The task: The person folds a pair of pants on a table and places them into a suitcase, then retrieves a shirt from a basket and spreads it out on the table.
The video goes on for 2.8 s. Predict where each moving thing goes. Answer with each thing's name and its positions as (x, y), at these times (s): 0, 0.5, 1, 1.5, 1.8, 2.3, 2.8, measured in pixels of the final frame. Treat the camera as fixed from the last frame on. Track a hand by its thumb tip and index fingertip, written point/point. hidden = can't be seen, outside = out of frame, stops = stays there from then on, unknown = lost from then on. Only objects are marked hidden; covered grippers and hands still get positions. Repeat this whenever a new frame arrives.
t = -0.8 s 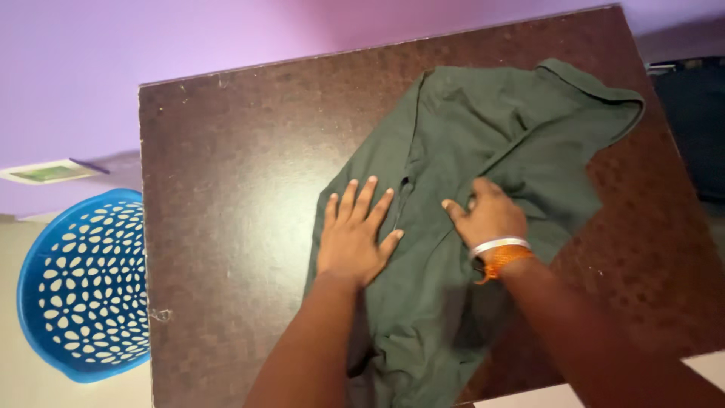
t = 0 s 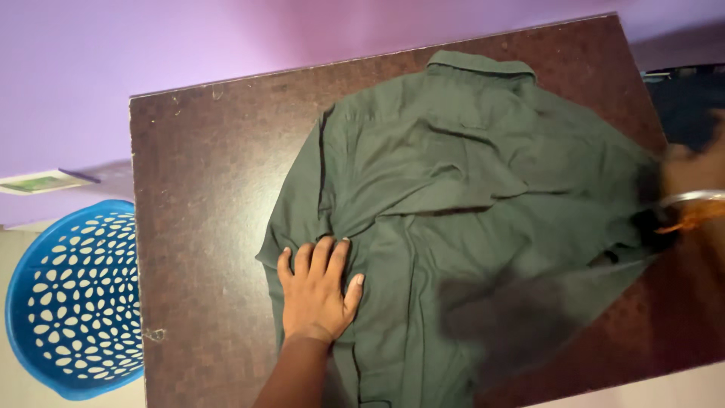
dark green long-sleeved shirt: (459, 221) (461, 231) (456, 237) (456, 238) (432, 258) (425, 254) (425, 245)
left hand: (361, 277)/(345, 241) (355, 297)/(336, 238) (289, 302)/(304, 238) (404, 212)/(387, 167) (379, 264)/(351, 223) (323, 215)/(288, 177) (320, 199)/(287, 157)

